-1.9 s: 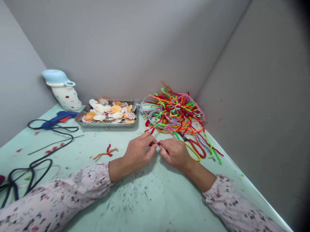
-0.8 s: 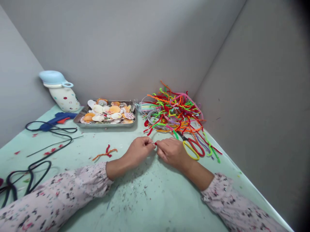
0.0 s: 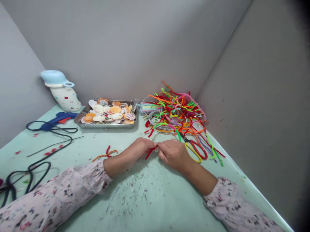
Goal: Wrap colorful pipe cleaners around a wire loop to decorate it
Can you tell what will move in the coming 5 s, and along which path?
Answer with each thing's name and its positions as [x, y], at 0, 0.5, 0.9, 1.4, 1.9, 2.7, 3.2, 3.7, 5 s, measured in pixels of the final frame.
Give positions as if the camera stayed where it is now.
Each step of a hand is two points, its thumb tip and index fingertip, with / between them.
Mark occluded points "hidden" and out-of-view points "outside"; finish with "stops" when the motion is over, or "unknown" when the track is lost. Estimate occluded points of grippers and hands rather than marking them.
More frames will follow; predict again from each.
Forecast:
red pipe cleaner: [152, 150] [151, 150] [151, 150] [155, 145] [155, 145] [153, 145] [153, 141] [152, 141] [158, 143]
left hand: [155, 146]/[149, 151] [153, 147]/[147, 151] [153, 147]/[146, 150] [154, 144]/[155, 142] [155, 145]/[157, 145] [157, 146]/[155, 147] [157, 144]/[154, 148] [155, 145]/[152, 150] [155, 144]/[160, 142]

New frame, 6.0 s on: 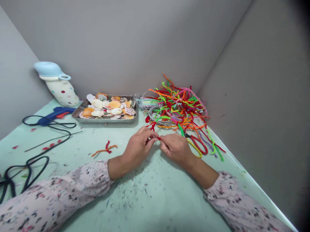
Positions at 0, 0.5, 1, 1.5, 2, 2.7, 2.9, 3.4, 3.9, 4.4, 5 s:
red pipe cleaner: [159, 139] [159, 138] [159, 138] [159, 138] [158, 139] [158, 139] [156, 141] [153, 143] [152, 144] [156, 140] [155, 139]
left hand: [155, 139]/[159, 137] [156, 138]/[157, 140] [156, 139]/[158, 140] [156, 139]/[156, 142] [155, 139]/[155, 144] [155, 137]/[153, 145] [156, 138]/[152, 145] [155, 139]/[149, 145] [155, 139]/[148, 145] [155, 139]/[157, 137] [158, 140]/[156, 140]

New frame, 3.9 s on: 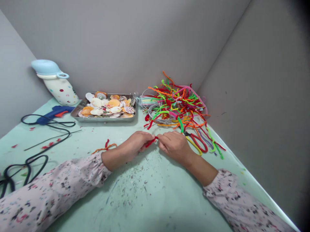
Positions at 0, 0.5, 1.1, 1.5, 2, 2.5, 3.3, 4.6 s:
red pipe cleaner: [152, 142] [156, 138] [155, 138] [155, 137] [155, 136] [152, 134] [154, 134] [158, 135]
left hand: [154, 137]/[148, 143] [154, 137]/[157, 135] [157, 138]/[155, 138] [158, 138]/[154, 139] [158, 137]/[155, 139] [156, 136]/[152, 141] [155, 134]/[153, 140] [154, 137]/[159, 134]

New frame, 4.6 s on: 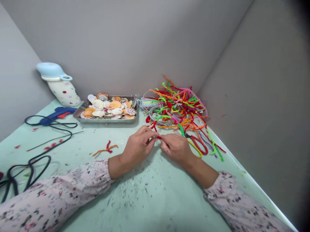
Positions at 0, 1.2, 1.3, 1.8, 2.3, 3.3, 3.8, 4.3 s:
left hand: [155, 139]/[160, 136] [155, 138]/[157, 138] [155, 138]/[157, 139] [155, 138]/[157, 140] [155, 138]/[156, 141] [156, 138]/[158, 139] [155, 137]/[155, 141] [155, 138]/[155, 143]

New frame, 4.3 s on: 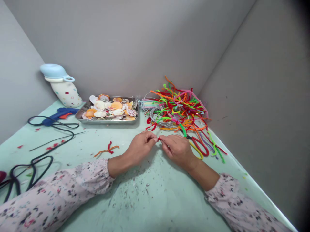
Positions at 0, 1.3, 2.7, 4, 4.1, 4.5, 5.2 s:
left hand: [156, 139]/[156, 144] [155, 139]/[157, 141] [156, 140]/[157, 141] [158, 138]/[153, 144] [157, 139]/[152, 144] [155, 142]/[152, 143] [155, 135]/[157, 136]

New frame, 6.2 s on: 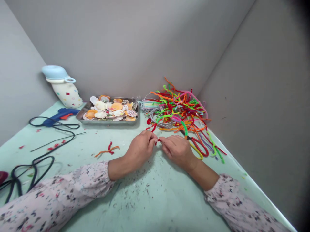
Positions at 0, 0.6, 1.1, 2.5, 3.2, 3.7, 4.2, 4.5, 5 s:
left hand: [154, 139]/[156, 143] [156, 141]/[154, 147] [156, 143]/[151, 144] [159, 140]/[158, 143] [161, 139]/[159, 143] [158, 138]/[159, 135] [159, 139]/[162, 136] stops

